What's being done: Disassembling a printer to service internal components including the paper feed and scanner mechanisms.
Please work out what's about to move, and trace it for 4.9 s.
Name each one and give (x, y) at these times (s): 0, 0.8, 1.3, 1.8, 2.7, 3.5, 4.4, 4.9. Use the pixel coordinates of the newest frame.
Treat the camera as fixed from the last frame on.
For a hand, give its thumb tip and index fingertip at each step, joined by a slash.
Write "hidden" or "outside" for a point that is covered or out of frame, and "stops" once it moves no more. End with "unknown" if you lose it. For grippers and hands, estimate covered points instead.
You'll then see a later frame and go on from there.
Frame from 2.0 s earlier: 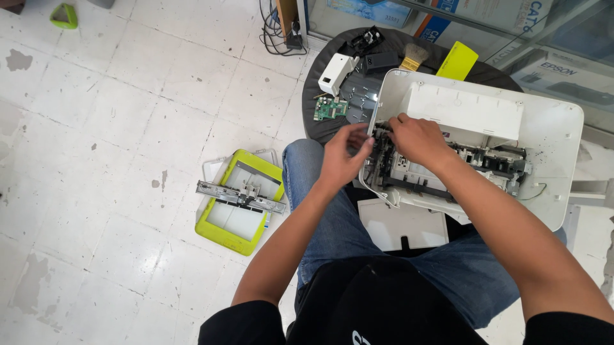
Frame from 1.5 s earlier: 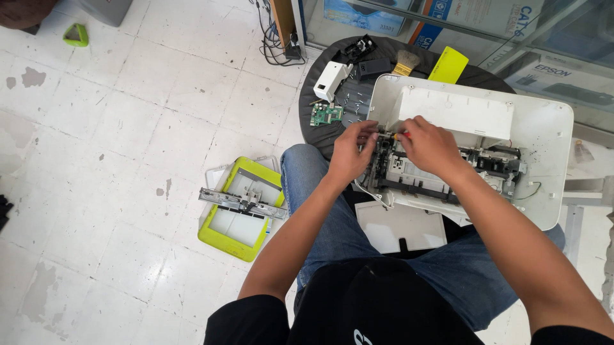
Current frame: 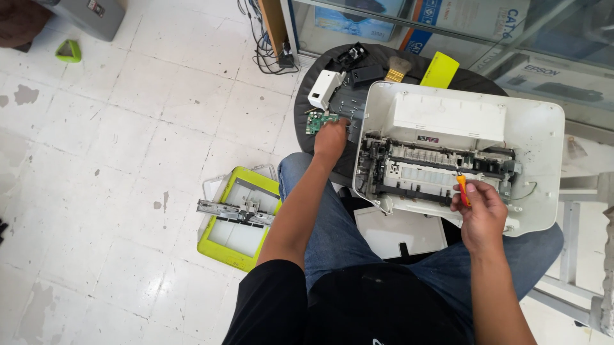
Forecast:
orange-handled screwdriver: (462, 187) (560, 191) (484, 172) (485, 174) (489, 181) (551, 174) (545, 173) (485, 183)
small metal bracket: hidden hidden hidden hidden hidden hidden (392, 143) (404, 168)
left hand: (341, 133)/(347, 123) (404, 151)/(404, 141) (396, 142)/(406, 134) (376, 141)/(389, 136) (370, 155)/(377, 163) (382, 150)/(374, 136) (394, 149)/(388, 134) (393, 176)/(394, 156)
right hand: (469, 186)/(467, 184) (543, 169)/(546, 171) (492, 177)/(485, 164) (493, 183)/(496, 177) (496, 186)/(497, 179) (543, 159)/(550, 164) (537, 158)/(542, 166) (458, 175)/(462, 170)

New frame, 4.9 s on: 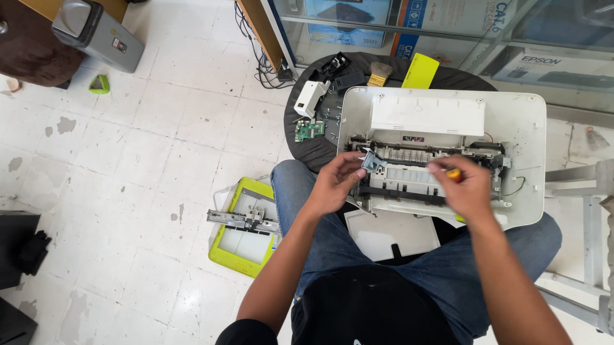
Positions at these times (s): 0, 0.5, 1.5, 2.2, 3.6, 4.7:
orange-handled screwdriver: (453, 173) (408, 195) (367, 165) (402, 160) (400, 175) (410, 198)
small metal bracket: (372, 164) (382, 187) (318, 187) (317, 181) (328, 184) (323, 141)
left hand: (362, 172)/(362, 153) (375, 198)/(370, 176) (320, 199)/(303, 184) (320, 193)/(303, 177) (329, 195)/(312, 177) (322, 149)/(315, 134)
right hand: (427, 168)/(430, 162) (379, 198)/(385, 175) (371, 165)/(361, 152) (392, 170)/(366, 143) (401, 158)/(384, 155) (390, 189)/(385, 184)

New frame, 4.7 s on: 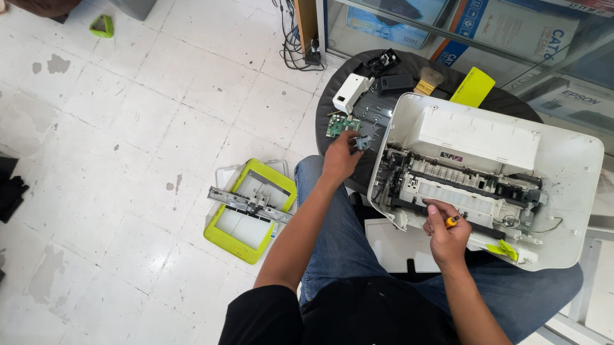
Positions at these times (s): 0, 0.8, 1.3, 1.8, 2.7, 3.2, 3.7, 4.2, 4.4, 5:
orange-handled screwdriver: (452, 221) (454, 221) (453, 201) (405, 174) (393, 175) (399, 176) (413, 170) stops
left hand: (359, 151)/(356, 134) (353, 151)/(345, 131) (380, 174)/(369, 157) (379, 182)/(374, 164) stops
right hand: (431, 208)/(426, 202) (434, 210)/(430, 202) (429, 193)/(432, 188) (404, 176)/(404, 159) (399, 179)/(394, 158) (398, 181)/(397, 164) (403, 176)/(401, 162) (404, 175)/(404, 170) stops

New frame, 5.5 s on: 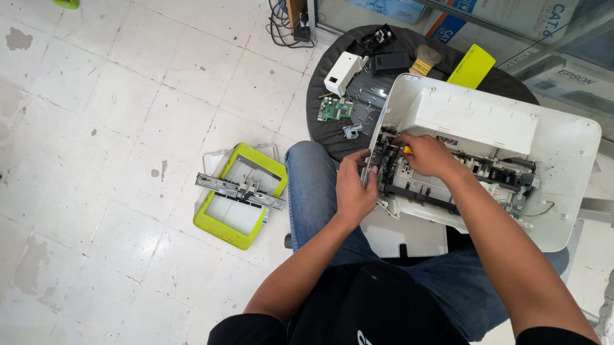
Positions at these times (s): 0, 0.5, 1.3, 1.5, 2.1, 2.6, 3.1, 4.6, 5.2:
orange-handled screwdriver: (407, 149) (400, 151) (426, 146) (428, 144) (419, 158) (410, 154) (406, 155) (426, 160) (418, 163)
left hand: (370, 168)/(367, 152) (373, 167)/(368, 153) (369, 172)/(368, 163) (369, 174)/(367, 166) (372, 170)/(367, 162) stops
right hand: (406, 153)/(399, 143) (405, 156)/(397, 142) (419, 146)/(421, 138) (424, 145)/(422, 138) (416, 159)/(406, 150) (412, 157)/(403, 146) (409, 157)/(402, 145) (420, 162)/(411, 142) (416, 165)/(406, 148)

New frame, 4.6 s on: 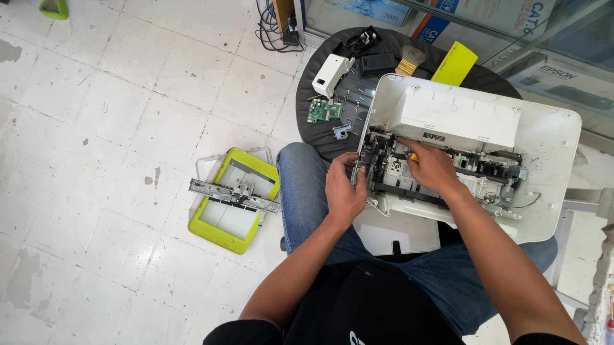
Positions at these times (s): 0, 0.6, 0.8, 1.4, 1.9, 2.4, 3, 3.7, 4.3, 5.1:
orange-handled screwdriver: (413, 157) (406, 160) (406, 164) (514, 176) (503, 176) (492, 176) (495, 177) (501, 177) (508, 180) (519, 174)
black feed roller shaft with motor bracket: (462, 172) (462, 172) (462, 172) (462, 172) (463, 167) (462, 165) (463, 167) (466, 165) (473, 161) (463, 154)
left hand: (362, 168)/(355, 160) (362, 168)/(355, 159) (362, 168)/(355, 159) (394, 165)/(398, 154) (377, 153)/(384, 147) (379, 153)/(389, 138) (381, 157)/(393, 138) (377, 157)/(390, 139) (382, 156)/(406, 134) (352, 146)/(354, 128)
right hand: (407, 159)/(399, 139) (404, 163)/(394, 146) (403, 165)/(393, 151) (505, 171)/(510, 162) (505, 187)/(506, 184) (504, 183)/(503, 179) (505, 186)/(504, 181) (499, 183)/(504, 171) (521, 180)/(509, 163) (527, 171)/(519, 158)

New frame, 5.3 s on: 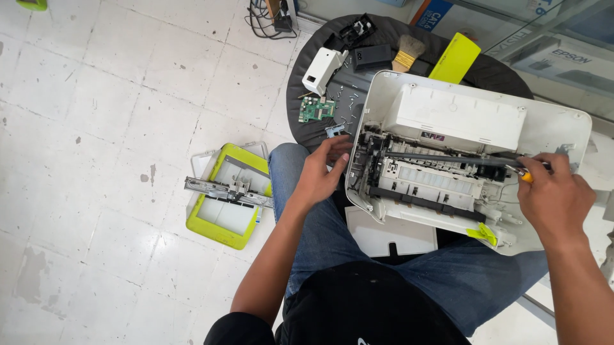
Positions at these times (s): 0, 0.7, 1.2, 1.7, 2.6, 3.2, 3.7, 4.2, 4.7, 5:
orange-handled screwdriver: (526, 176) (560, 149) (565, 191) (586, 219) (609, 286) (544, 224) (550, 237) (550, 250) (546, 245) (530, 241)
black feed roller shaft with motor bracket: (462, 160) (480, 128) (476, 164) (488, 196) (444, 178) (457, 170) (498, 168) (508, 184) (488, 195) (476, 186)
left hand: (346, 156)/(347, 138) (350, 162)/(349, 144) (365, 169)/(365, 151) (391, 205)/(386, 180) (429, 173)/(433, 162) (446, 167)/(443, 157) (483, 155)/(488, 146) (536, 195)/(526, 182) (515, 215)/(507, 190) (507, 229)/(504, 190)
right hand: (528, 173)/(523, 161) (569, 148)/(559, 126) (546, 178)/(551, 167) (560, 190)/(572, 184) (584, 239)/(589, 238) (518, 216)/(529, 206) (522, 218)/(540, 211) (521, 226)/(547, 220) (538, 239)/(555, 226) (529, 244)/(530, 231)

